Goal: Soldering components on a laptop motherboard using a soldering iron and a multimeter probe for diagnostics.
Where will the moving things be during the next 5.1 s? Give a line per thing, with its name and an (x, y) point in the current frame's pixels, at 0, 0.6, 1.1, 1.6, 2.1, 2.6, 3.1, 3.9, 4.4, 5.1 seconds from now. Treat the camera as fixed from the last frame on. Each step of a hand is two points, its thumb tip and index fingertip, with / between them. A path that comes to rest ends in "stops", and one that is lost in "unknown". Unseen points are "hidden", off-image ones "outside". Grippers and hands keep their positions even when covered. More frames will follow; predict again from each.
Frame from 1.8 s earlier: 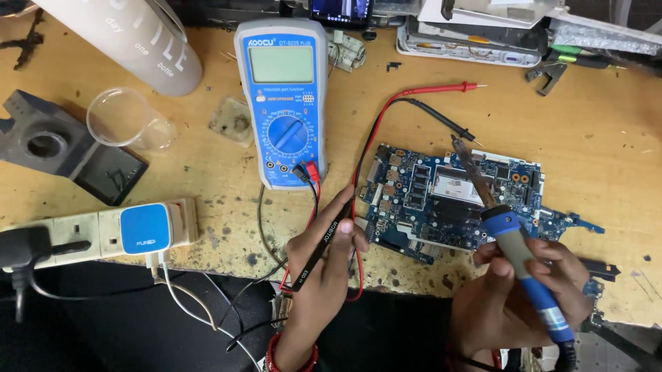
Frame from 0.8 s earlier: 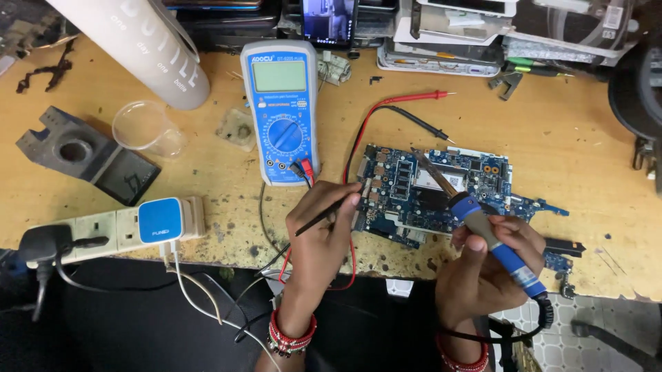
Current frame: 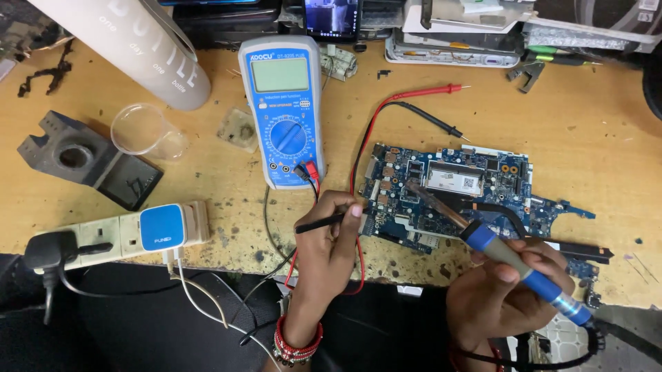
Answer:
blue and grey soldering iron: (496, 249) (519, 259) (506, 258) (489, 252) stops
left hand: (358, 207)/(365, 210) (361, 207)/(366, 216) (364, 209)/(367, 225) (362, 207)/(365, 222) (362, 207)/(366, 222) (363, 208)/(365, 221) (362, 206)/(365, 220) (362, 207)/(364, 222) stops
right hand: (512, 272)/(531, 266) (540, 280)/(559, 276) (536, 273)/(542, 260) (510, 264)/(516, 254) (505, 266)/(516, 253) (506, 265)/(514, 254) (508, 266)/(514, 256) stops

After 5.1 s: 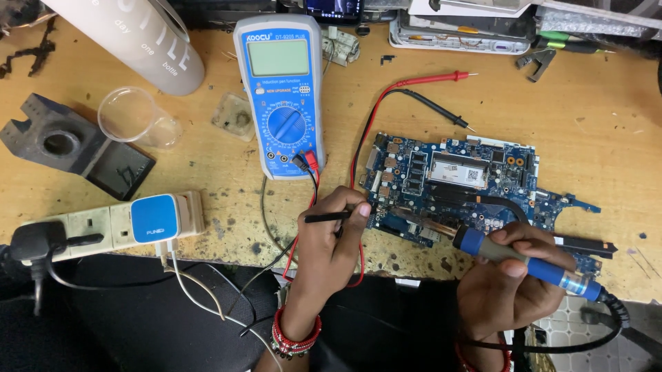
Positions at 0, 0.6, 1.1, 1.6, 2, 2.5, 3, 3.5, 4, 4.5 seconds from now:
right hand: (520, 264)/(523, 254) (521, 264)/(523, 256) (520, 265)/(523, 256) (521, 265)/(524, 256) (520, 264)/(523, 257) (521, 264)/(522, 256) (520, 264)/(522, 255) (520, 263)/(524, 257) (520, 263)/(522, 256) (532, 270)/(541, 259)

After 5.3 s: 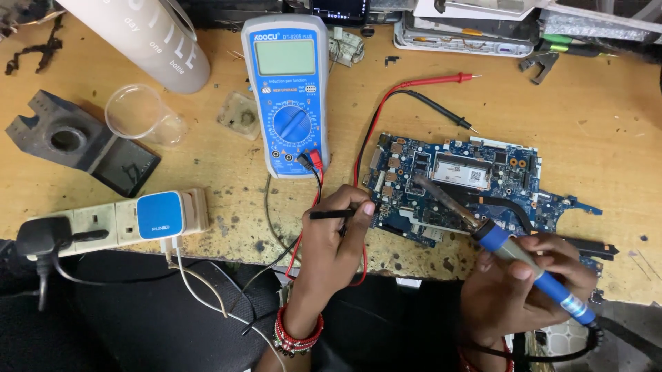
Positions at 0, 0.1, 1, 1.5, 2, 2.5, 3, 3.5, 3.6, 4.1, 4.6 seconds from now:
blue and grey soldering iron: (507, 250) (507, 250) (518, 237) (524, 239) (520, 242) (522, 248) stops
black tweezers: (339, 214) (339, 214) (338, 213) (337, 213) (338, 213) (329, 216) (320, 227) (316, 219) (315, 222) stops
left hand: (370, 204)/(370, 219) (370, 205)/(371, 218) (369, 204)/(370, 217) (369, 204)/(369, 218) (368, 203)/(368, 218) (361, 205)/(363, 219) (353, 210)/(358, 225) stops

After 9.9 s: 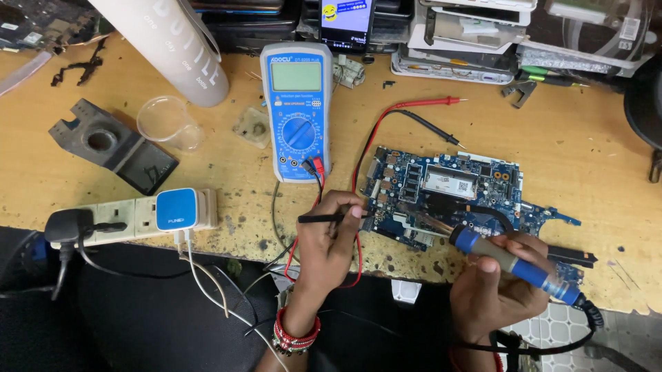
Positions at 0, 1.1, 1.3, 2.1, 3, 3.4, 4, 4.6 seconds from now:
right hand: (489, 260)/(511, 251) (483, 261)/(502, 250) (484, 261)/(502, 249) (482, 264)/(499, 251) (483, 262)/(501, 252) (483, 264)/(499, 253) stops

